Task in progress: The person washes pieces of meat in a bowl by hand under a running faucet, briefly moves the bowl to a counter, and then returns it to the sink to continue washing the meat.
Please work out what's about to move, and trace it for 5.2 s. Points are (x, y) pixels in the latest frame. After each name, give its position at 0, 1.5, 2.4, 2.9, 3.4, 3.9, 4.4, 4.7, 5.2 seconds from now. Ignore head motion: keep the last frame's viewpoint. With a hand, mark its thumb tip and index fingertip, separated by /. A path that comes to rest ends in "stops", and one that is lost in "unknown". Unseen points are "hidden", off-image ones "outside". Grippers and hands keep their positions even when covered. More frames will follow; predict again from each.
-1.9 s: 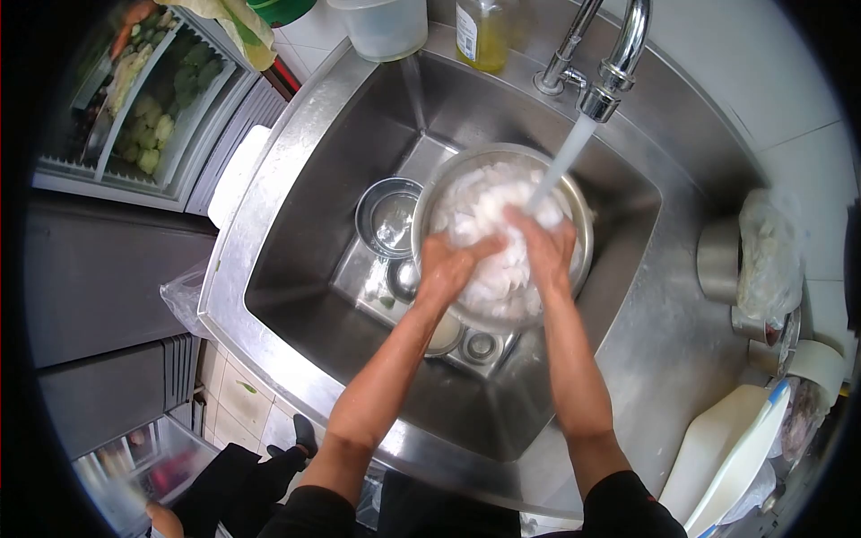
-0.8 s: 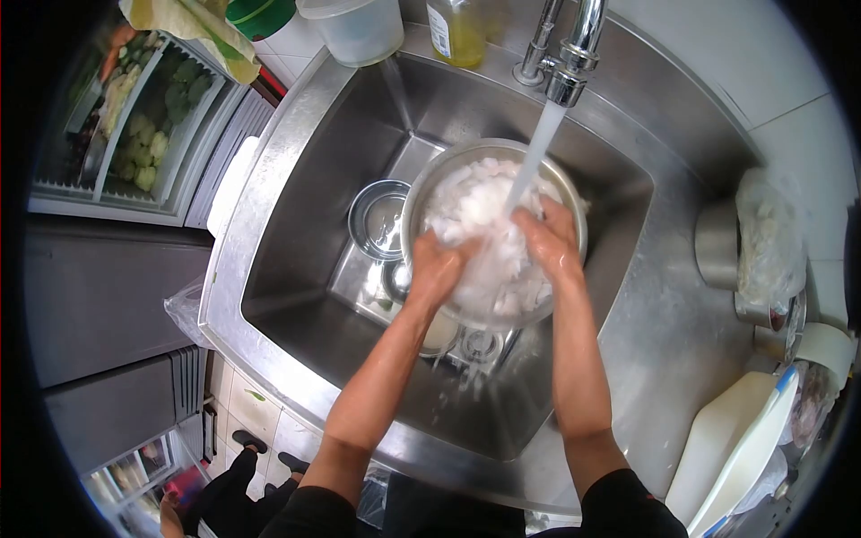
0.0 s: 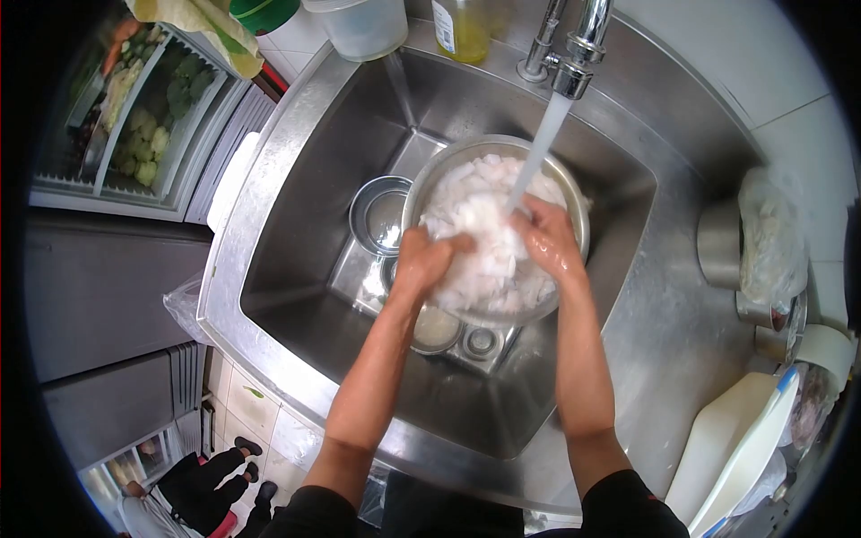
left hand: (462, 246)/(458, 239) (467, 247)/(438, 240) (453, 243)/(438, 236) (454, 245)/(437, 238) (453, 252)/(450, 239) (455, 252)/(445, 242) (480, 256)/(454, 251) (484, 259)/(454, 253) (455, 244)/(442, 235)
right hand: (507, 213)/(509, 199) (509, 223)/(515, 201) (508, 226)/(499, 201) (519, 218)/(509, 198) (511, 207)/(505, 205) (502, 213)/(507, 210) (511, 214)/(515, 215) (514, 215)/(518, 213) (495, 213)/(508, 196)

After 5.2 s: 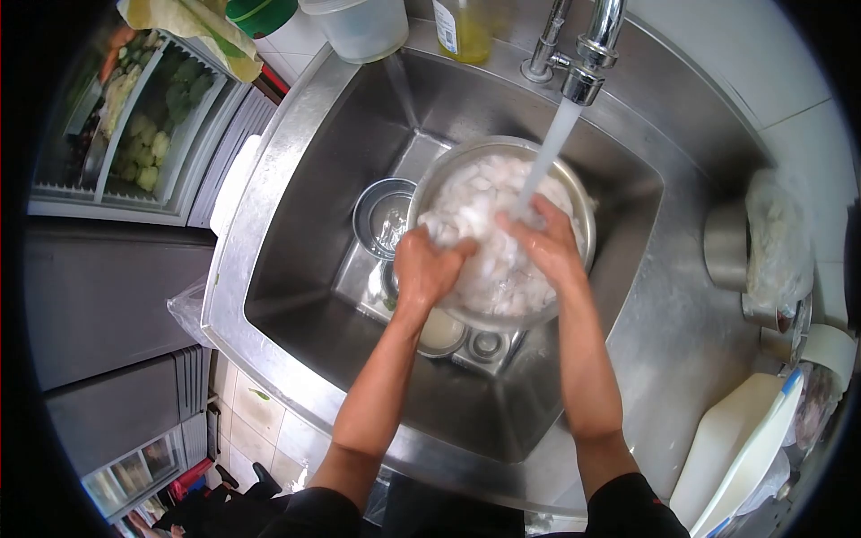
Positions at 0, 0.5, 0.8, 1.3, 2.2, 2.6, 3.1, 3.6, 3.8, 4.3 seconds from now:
left hand: (461, 249)/(447, 240) (471, 248)/(447, 246) (466, 248)/(450, 239) (468, 247)/(448, 242) (457, 235)/(445, 240) (474, 235)/(457, 232) (487, 235)/(460, 221) (486, 237)/(476, 221) (487, 237)/(480, 220) (475, 224)/(470, 214)
right hand: (501, 219)/(514, 200) (510, 224)/(516, 194) (512, 220)/(518, 191) (495, 225)/(523, 203) (509, 221)/(517, 199) (508, 227)/(523, 198) (521, 220)/(520, 198) (502, 225)/(524, 198) (502, 231)/(520, 197) (500, 218)/(520, 196)

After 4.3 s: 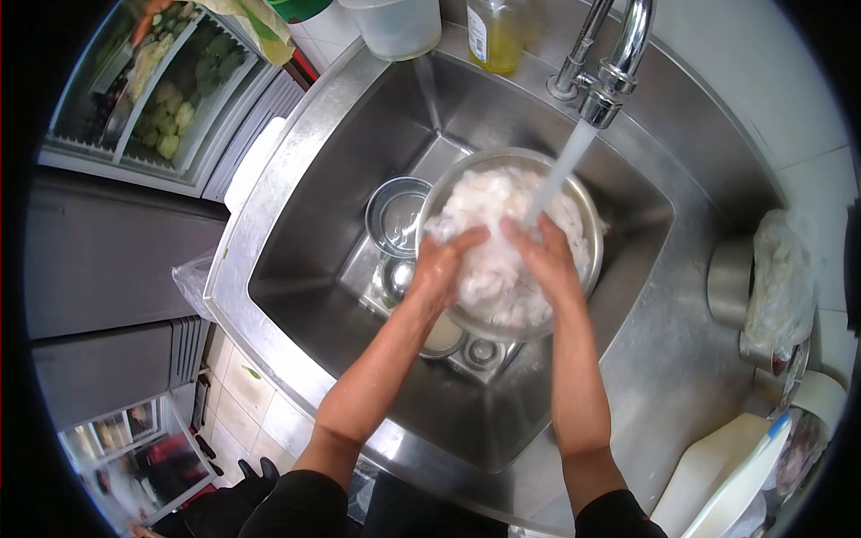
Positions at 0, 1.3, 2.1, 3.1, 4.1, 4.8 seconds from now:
pale raw meat pieces: (496, 239) (497, 247) (489, 228) (486, 220) (484, 221) (490, 228)
left hand: (484, 232)/(481, 221) (482, 225)/(488, 224) (486, 229)/(479, 213) (503, 252)/(493, 227) (489, 259)/(479, 225) (488, 264)/(482, 238)
right hand: (509, 229)/(532, 210) (523, 230)/(533, 208) (510, 235)/(515, 215) (515, 229)/(523, 216) stops

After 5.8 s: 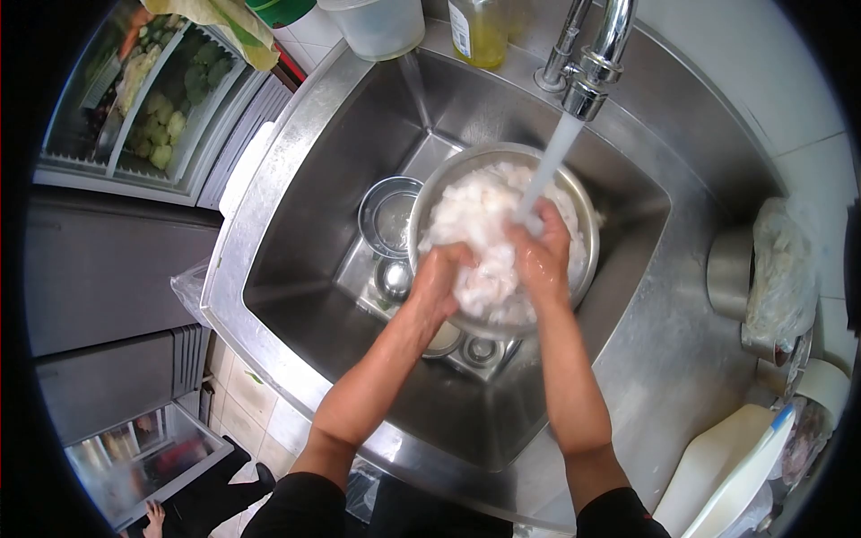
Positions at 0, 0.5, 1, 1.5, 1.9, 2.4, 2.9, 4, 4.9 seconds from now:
pale raw meat pieces: (486, 239) (491, 244) (492, 251) (495, 254) (490, 248) (484, 232) (479, 221) (473, 231) (458, 218)
left hand: (471, 263)/(486, 235) (473, 268)/(492, 240) (466, 257)/(493, 237) (463, 258)/(497, 241) (468, 256)/(484, 248) (476, 258)/(476, 228) (481, 255)/(473, 223) (489, 247)/(481, 219) (480, 246)/(463, 210)
right hand: (509, 222)/(517, 200) (512, 212)/(518, 212) (523, 210)/(528, 204) (531, 207)/(537, 201) (533, 210)/(540, 198) (497, 233)/(510, 226) (501, 243)/(520, 230) (507, 214)/(517, 225) (496, 189)/(504, 210)

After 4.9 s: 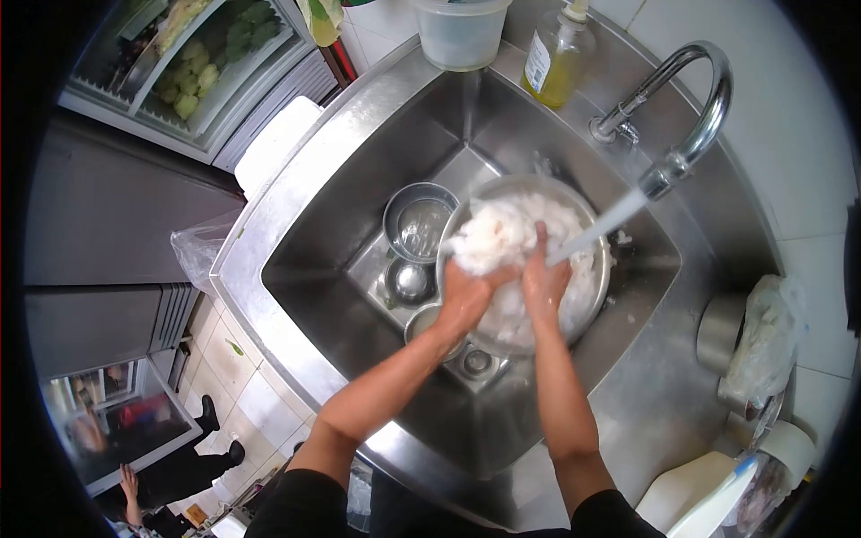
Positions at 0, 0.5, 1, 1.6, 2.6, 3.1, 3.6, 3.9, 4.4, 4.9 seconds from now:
left hand: (518, 273)/(507, 237) (513, 281)/(506, 256) (510, 253)/(496, 233) (530, 281)/(519, 246) (509, 283)/(497, 262) (508, 277)/(499, 268) (511, 271)/(501, 249) (511, 273)/(503, 243) (514, 258)/(508, 243) (504, 254)/(496, 239)
right hand: (540, 223)/(537, 241) (541, 237)/(533, 256) (522, 257)/(537, 244) (550, 255)/(536, 251) (536, 258)/(542, 259) (531, 258)/(537, 264) (530, 257)/(529, 253) (536, 255)/(520, 253) (528, 263)/(514, 258) (510, 271)/(517, 255)

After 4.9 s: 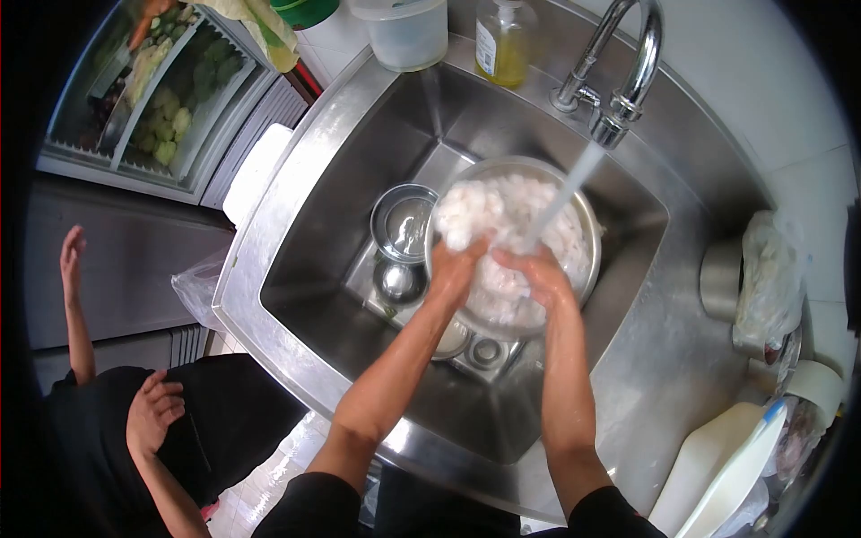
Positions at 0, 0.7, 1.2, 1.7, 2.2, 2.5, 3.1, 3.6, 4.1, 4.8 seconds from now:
pale raw meat pieces: (484, 231) (481, 225) (491, 224) (504, 218) (518, 231) (515, 227) (587, 256) (579, 318) (562, 451) hidden
left hand: (486, 237)/(478, 224) (488, 237)/(478, 223) (495, 235)/(481, 222) (509, 232)/(489, 213) (504, 236)/(496, 221) (502, 237)/(495, 223) (510, 210)/(529, 212) (512, 233)/(526, 203) unknown
right hand: (494, 252)/(501, 236) (501, 258)/(511, 240) (507, 259)/(522, 240) (518, 265)/(522, 237) (514, 258)/(517, 227) (512, 262)/(532, 234) (497, 265)/(533, 226) (510, 348)/(537, 328) unknown

